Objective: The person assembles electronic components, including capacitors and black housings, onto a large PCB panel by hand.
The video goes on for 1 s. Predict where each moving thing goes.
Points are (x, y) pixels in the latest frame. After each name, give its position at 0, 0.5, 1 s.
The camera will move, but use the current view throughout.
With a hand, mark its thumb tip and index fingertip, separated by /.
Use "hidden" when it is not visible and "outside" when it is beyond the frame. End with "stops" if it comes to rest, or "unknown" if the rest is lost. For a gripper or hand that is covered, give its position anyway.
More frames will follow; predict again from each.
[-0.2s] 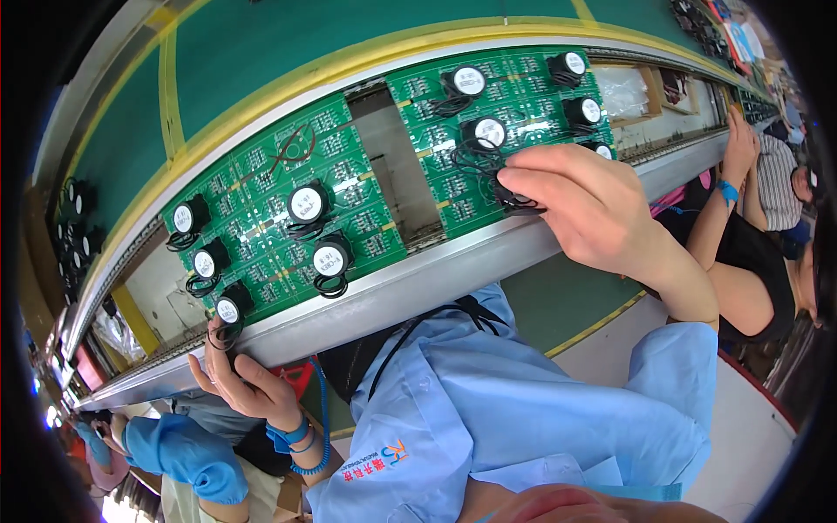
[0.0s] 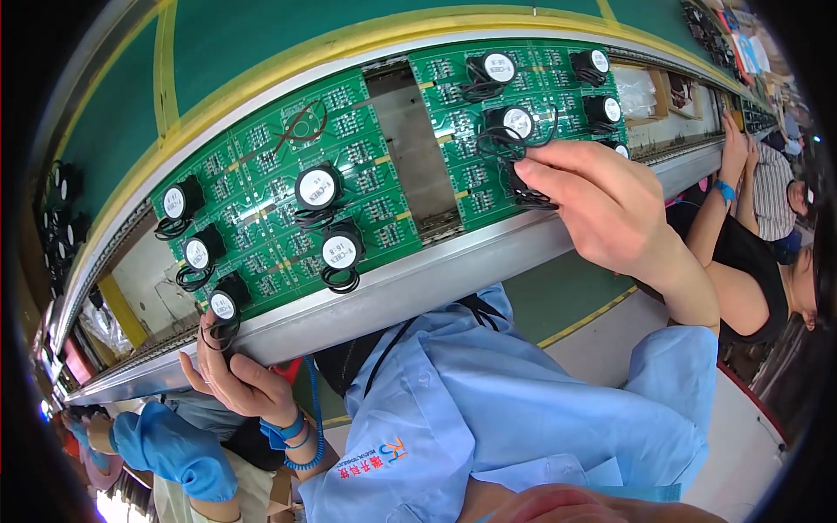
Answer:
green PCB panel with five round black components: (285, 203) (285, 203) (466, 127)
round black component with white label and wires: (528, 180) (528, 181) (653, 158)
left hand: (230, 357)/(206, 323) (214, 359)/(181, 327) (336, 272)/(329, 189)
right hand: (561, 190)/(532, 169) (553, 191)/(521, 172) (480, 320)/(443, 301)

